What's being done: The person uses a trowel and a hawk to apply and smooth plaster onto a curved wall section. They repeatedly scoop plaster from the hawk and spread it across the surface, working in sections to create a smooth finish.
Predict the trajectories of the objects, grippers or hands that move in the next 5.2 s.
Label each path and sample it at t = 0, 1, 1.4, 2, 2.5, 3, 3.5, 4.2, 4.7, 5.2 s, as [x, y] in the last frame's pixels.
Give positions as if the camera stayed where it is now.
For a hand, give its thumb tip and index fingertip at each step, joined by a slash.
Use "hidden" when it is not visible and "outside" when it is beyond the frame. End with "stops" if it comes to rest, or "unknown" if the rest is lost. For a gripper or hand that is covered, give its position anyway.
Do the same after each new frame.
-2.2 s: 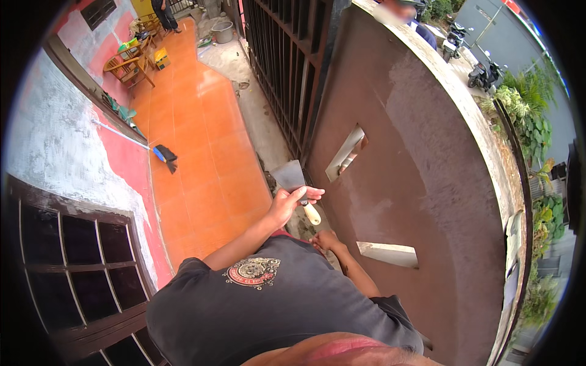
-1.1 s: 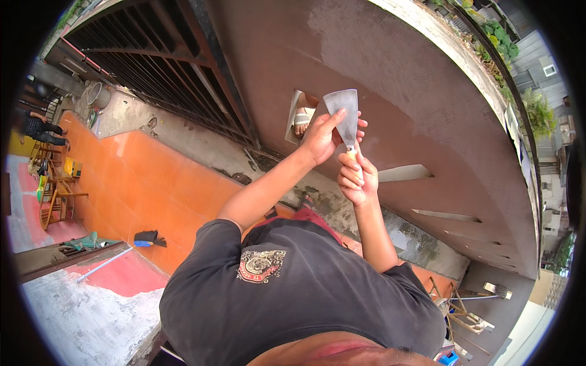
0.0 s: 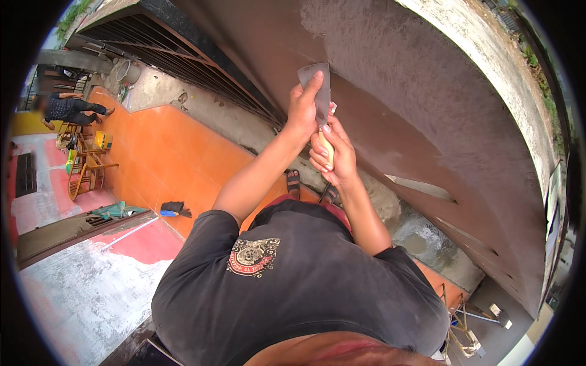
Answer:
metal putty knife with wooden handle: [321, 102] [314, 98] [314, 90] [311, 93] [312, 93] [308, 88] [304, 86] [310, 94] [310, 91] [310, 88]
left hand: [316, 70]/[321, 87] [317, 68]/[321, 79] [320, 57]/[324, 71] [316, 63]/[319, 77] [316, 60]/[320, 75] [314, 50]/[315, 67] [310, 51]/[311, 66] [316, 58]/[318, 72] [320, 54]/[321, 70] [321, 58]/[322, 71]
right hand: [326, 125]/[316, 116] [317, 123]/[309, 109] [319, 113]/[310, 99] [316, 120]/[306, 104] [314, 118]/[306, 103] [313, 108]/[303, 92] [310, 111]/[300, 94] [314, 115]/[306, 97] [315, 114]/[305, 98] [313, 116]/[307, 103]

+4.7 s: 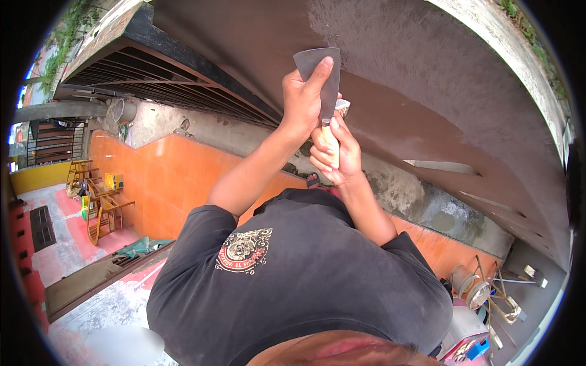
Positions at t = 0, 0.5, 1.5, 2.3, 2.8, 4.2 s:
metal putty knife with wooden handle: [326, 94] [325, 92] [329, 82] [348, 79] [379, 97] [362, 120]
left hand: [328, 55]/[331, 71] [330, 59]/[333, 72] [328, 44]/[333, 57] [320, 130]/[329, 128] [310, 149]/[320, 146] [349, 94]/[366, 93]
right hand: [336, 118]/[322, 103] [334, 119]/[324, 107] [341, 107]/[325, 94] [360, 102]/[352, 87] [392, 126]/[387, 112] [376, 141]/[364, 133]

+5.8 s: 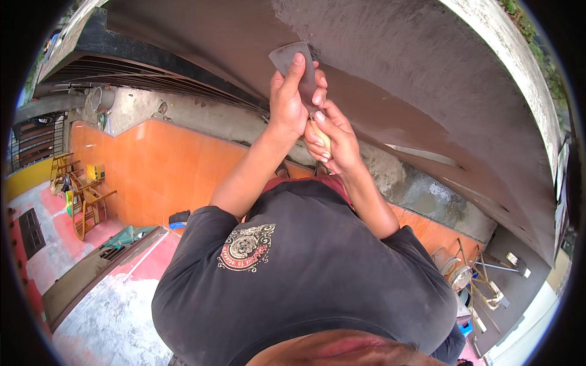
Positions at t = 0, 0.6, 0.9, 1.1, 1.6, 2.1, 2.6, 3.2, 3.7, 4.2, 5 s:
metal putty knife with wooden handle: [304, 88] [304, 75] [303, 83] [303, 84] [306, 88] [300, 80] [305, 78] [312, 75] [314, 73] [364, 107] [403, 98]
left hand: [299, 60]/[315, 70] [300, 47]/[315, 59] [301, 53]/[313, 65] [298, 50]/[310, 59] [307, 54]/[315, 66] [304, 47]/[312, 58] [313, 49]/[319, 61] [317, 45]/[323, 58] [317, 35]/[327, 49] [311, 93]/[323, 96] [326, 142]/[333, 138]
right hand: [321, 116]/[313, 110] [318, 108]/[308, 99] [317, 112]/[305, 101] [316, 109]/[304, 98] [314, 112]/[304, 96] [307, 104]/[298, 93] [311, 104]/[305, 87] [319, 100]/[311, 83] [323, 93]/[315, 75] [372, 139]/[365, 118] [427, 137]/[410, 93]

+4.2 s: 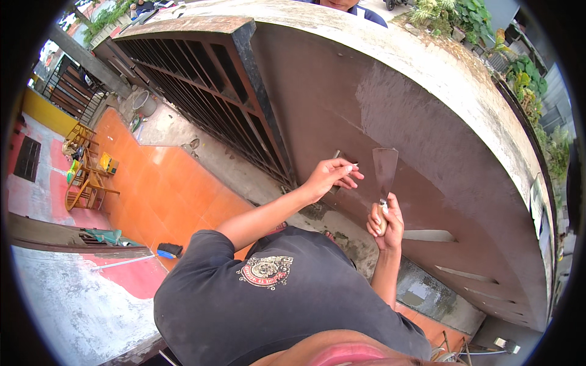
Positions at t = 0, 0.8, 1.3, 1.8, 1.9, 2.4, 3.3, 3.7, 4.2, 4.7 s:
metal putty knife with wooden handle: [385, 180] [413, 174] [408, 165] [388, 153] [413, 161] [307, 215] [342, 194] [364, 171] [352, 166] [352, 165]
left hand: [349, 164]/[356, 169] [348, 208]/[353, 207] [327, 212]/[334, 210] [290, 223]/[297, 222] [282, 222]/[289, 221] [307, 245]/[317, 233] [341, 195]/[347, 181] [353, 163]/[366, 155] [346, 155]/[355, 149] [342, 155]/[355, 150]
right hand: [386, 205]/[384, 189] [428, 201]/[419, 172] [420, 196]/[411, 172] [406, 189]/[397, 165] [425, 195]/[419, 171] [306, 234]/[311, 218] [345, 217]/[342, 203] [367, 189]/[362, 179] [355, 186]/[351, 175] [357, 186]/[352, 175]

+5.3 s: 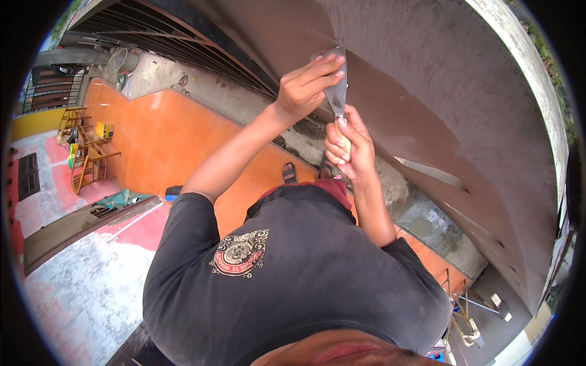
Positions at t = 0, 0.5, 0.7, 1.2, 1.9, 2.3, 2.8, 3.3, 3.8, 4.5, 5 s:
metal putty knife with wooden handle: [337, 92] [334, 88] [335, 93] [336, 90] [333, 84] [338, 86] [355, 90] [356, 81] [362, 129] [367, 182] [329, 103]
left hand: [327, 76]/[338, 73] [324, 73]/[335, 68] [324, 76]/[338, 72] [320, 71]/[336, 66] [314, 68]/[334, 62] [322, 63]/[339, 61] [312, 124]/[318, 115] [314, 112]/[322, 107] [309, 114]/[316, 114] [321, 148]/[334, 172] [315, 102]/[335, 98]
right hand: [343, 120]/[337, 107] [341, 118]/[335, 104] [342, 120]/[336, 107] [343, 116]/[335, 102] [343, 111]/[334, 98] [343, 106]/[335, 93] [380, 108]/[361, 97] [379, 116]/[359, 96] [344, 158]/[352, 134] [338, 183]/[358, 189] [314, 128]/[331, 114]

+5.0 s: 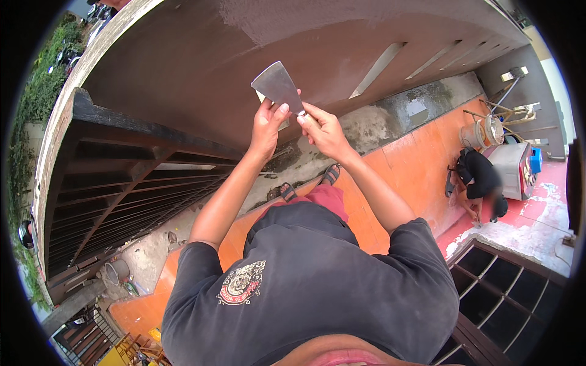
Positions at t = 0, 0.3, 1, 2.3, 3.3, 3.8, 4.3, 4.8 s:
metal putty knife with wooden handle: [288, 96] [267, 82] [265, 77] [260, 80] [272, 88] stops
left hand: [283, 101]/[287, 91] [261, 62]/[280, 63] [255, 54]/[272, 57] [251, 55]/[260, 54] [263, 65]/[272, 65] [262, 67]/[270, 67] [257, 64]/[266, 64] [257, 67]/[265, 65]
right hand: [301, 119]/[296, 103] [287, 101]/[271, 83] [289, 101]/[271, 92] [286, 105]/[269, 96] [292, 108]/[277, 103] [294, 107]/[282, 106] [294, 101]/[287, 107] [295, 104]/[288, 110]

